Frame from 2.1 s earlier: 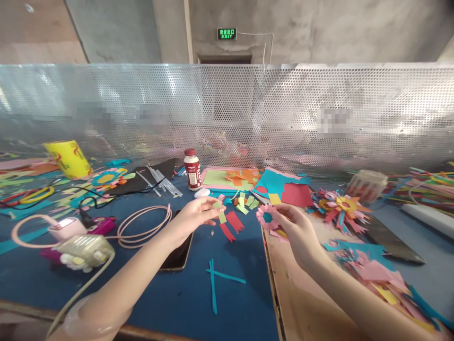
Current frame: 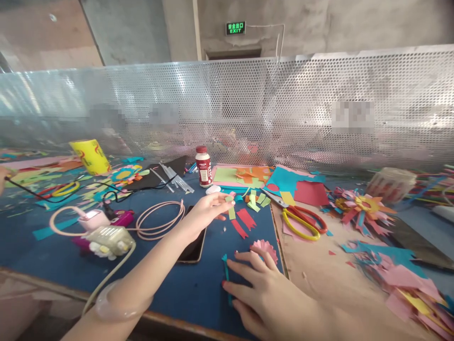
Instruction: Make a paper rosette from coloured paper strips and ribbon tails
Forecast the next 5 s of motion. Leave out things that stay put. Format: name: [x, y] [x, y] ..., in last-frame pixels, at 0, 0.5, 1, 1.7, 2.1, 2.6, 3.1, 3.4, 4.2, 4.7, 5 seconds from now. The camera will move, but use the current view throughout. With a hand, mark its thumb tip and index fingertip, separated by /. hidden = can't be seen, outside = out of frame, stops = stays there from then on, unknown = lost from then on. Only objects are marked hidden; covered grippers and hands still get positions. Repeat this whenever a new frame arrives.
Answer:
light green paper strip: [231, 208] [232, 210] [235, 210] [231, 204] [227, 216] [230, 245] stops
red paper ribbon tail: [239, 229] [239, 229] [239, 229] [239, 229] [242, 223] [241, 217] [235, 218] [234, 219] [243, 282] [244, 276] [243, 275]
red paper ribbon tail: [246, 219] [246, 219] [246, 219] [246, 219] [246, 218] [246, 218] [246, 217] [247, 218] [293, 296] [289, 290] [290, 287]
left hand: [236, 203]/[234, 199] [237, 203]/[236, 200] [239, 211]/[239, 200] [236, 206]/[234, 196] [235, 207]/[235, 204] [239, 210]/[238, 209] [237, 211]/[235, 212] [238, 212]/[236, 211] [254, 276]/[256, 271] [254, 270]/[261, 270] [255, 273]/[264, 272]
right hand: [236, 305]/[223, 290] outside/[200, 333] outside/[206, 320] [238, 243]/[232, 221] [240, 240]/[235, 221] [236, 223]/[236, 202] [244, 224]/[240, 208] [243, 228]/[238, 214] [310, 319]/[281, 295] [292, 286]/[280, 295] [293, 296]/[283, 287]

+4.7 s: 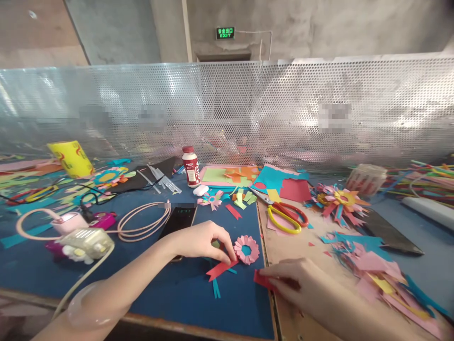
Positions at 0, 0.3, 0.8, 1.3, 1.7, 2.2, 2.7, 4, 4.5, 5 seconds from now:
pink paper flower with blue centre: [246, 250] [246, 250] [246, 250] [246, 250] [246, 250] [246, 250] [246, 250] [241, 234] [245, 236] [247, 234]
red paper ribbon tail: [221, 270] [220, 269] [225, 271] [224, 275] [227, 272] [230, 263] [231, 261] stops
red paper ribbon tail: [266, 281] [268, 278] [261, 269] [265, 278] [263, 269] [260, 266] [257, 252] stops
red paper ribbon tail: [233, 211] [233, 211] [233, 211] [233, 211] [233, 211] [233, 211] [233, 211] hidden [249, 264] [250, 267]
left hand: [233, 264]/[240, 264] [234, 267]/[243, 265] [233, 275]/[244, 265] [233, 276]/[240, 268] [234, 273]/[244, 265] [232, 262]/[241, 260] [230, 264]/[243, 255] [234, 243]/[235, 247] [240, 242]/[242, 243] [241, 239]/[245, 242]
right hand: [269, 277]/[259, 288] [270, 287]/[263, 280] [269, 276]/[257, 266] [270, 277]/[259, 283] [271, 277]/[257, 263] [270, 270]/[263, 277] [250, 226]/[244, 224] [254, 248]/[251, 252] [247, 281]/[249, 271] [269, 271]/[252, 272]

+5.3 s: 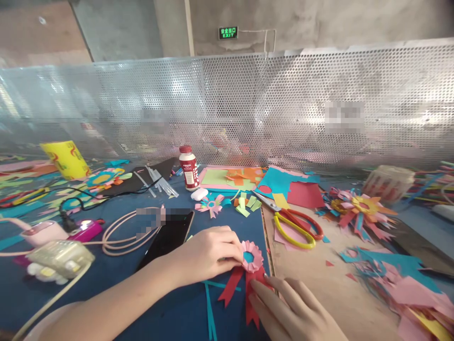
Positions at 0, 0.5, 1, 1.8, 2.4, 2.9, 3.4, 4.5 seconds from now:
red paper ribbon tail: [263, 279] [263, 279] [268, 291] [269, 295] stops
thin blue paper strips: [209, 296] [209, 296] [209, 296] [209, 296] [209, 296] [206, 301] [204, 301] outside
left hand: [243, 264]/[247, 267] [242, 268]/[245, 271] [236, 280]/[241, 279] [206, 292]/[210, 281] [209, 289]/[204, 289] [201, 292]/[200, 290] [199, 312]/[215, 293] outside/[176, 334]
right hand: [273, 315]/[255, 299] [256, 328]/[250, 296] [278, 284]/[272, 293] [283, 273]/[268, 287] [284, 274]/[269, 287] [259, 299]/[236, 287] [257, 299]/[233, 292] [261, 285]/[241, 274]

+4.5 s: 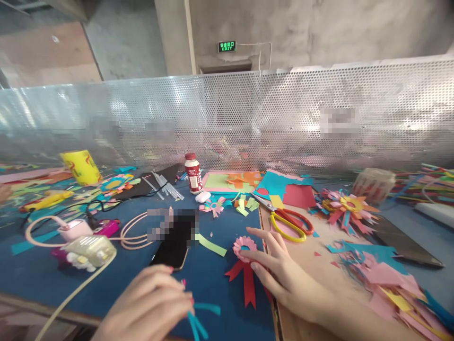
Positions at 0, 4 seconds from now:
thin blue paper strips: [196, 315] [212, 231]
yellow hot glue gun: [50, 200] [61, 164]
left hand: [180, 295]/[192, 296] [31, 106]/[39, 105]
right hand: [256, 266]/[240, 260] [265, 265]/[250, 255]

